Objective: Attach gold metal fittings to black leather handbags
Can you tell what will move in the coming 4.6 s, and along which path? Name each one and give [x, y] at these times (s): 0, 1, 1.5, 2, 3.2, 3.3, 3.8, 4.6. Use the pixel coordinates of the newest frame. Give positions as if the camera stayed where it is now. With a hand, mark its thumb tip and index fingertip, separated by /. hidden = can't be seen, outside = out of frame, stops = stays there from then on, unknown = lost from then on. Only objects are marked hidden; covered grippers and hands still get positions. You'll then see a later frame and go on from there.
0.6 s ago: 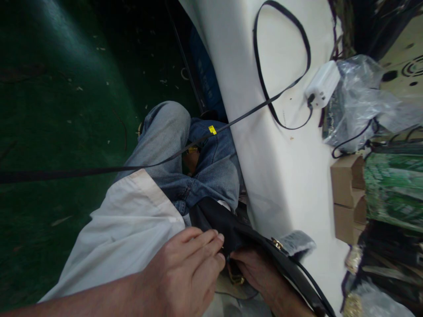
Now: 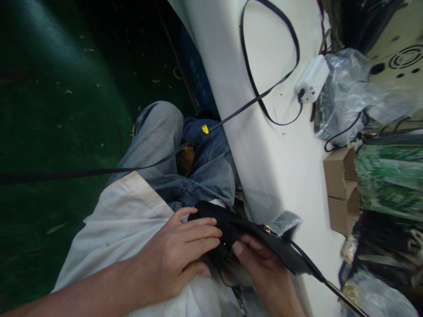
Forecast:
left hand: [212, 266]/[223, 246] [224, 265]/[229, 238] [227, 271]/[225, 242] [219, 270]/[223, 240] [217, 234]/[226, 230] [219, 234]/[228, 232] [224, 233]/[231, 238] [220, 237]/[224, 244]

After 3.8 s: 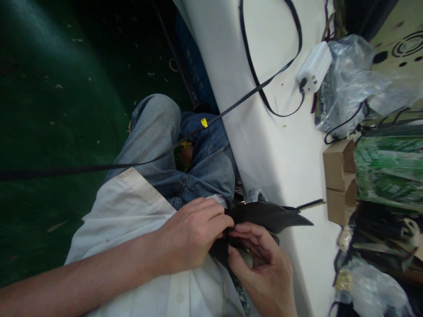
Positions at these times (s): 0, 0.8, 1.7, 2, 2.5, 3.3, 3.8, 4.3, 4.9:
black leather handbag: [248, 229] [246, 229] [246, 227] [245, 224] [246, 223] [245, 224] [252, 231] [249, 239] [245, 241]
left hand: [224, 227]/[231, 232] [221, 231]/[224, 238] [216, 230]/[224, 232] [215, 222]/[222, 227] [217, 231]/[230, 220] [218, 231]/[231, 222] [252, 269]/[238, 210] [219, 227]/[235, 213] [213, 219]/[236, 218]
right hand: [234, 245]/[235, 229] [231, 245]/[230, 235] [224, 244]/[228, 229] [225, 243]/[229, 226] [226, 236]/[231, 221] [228, 235]/[231, 225] [228, 223]/[231, 211] [226, 223]/[226, 211] [220, 220]/[223, 209]

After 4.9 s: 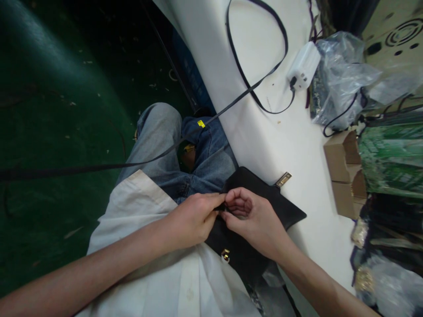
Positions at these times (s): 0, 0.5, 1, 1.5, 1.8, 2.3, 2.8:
small gold metal fitting: [220, 213] [219, 210] [217, 208] [216, 208] [215, 208] [217, 208] [212, 207]
left hand: [216, 213]/[238, 211] [216, 211]/[235, 214] [215, 208]/[237, 205] [218, 215]/[238, 202] [210, 214]/[232, 197] [214, 217]/[231, 197] [207, 209]/[218, 203]
right hand: [223, 213]/[225, 203] [222, 212]/[223, 201] [219, 209]/[224, 202] [220, 209]/[222, 202] [217, 208]/[219, 202] [219, 207]/[222, 202] [216, 207]/[216, 204]

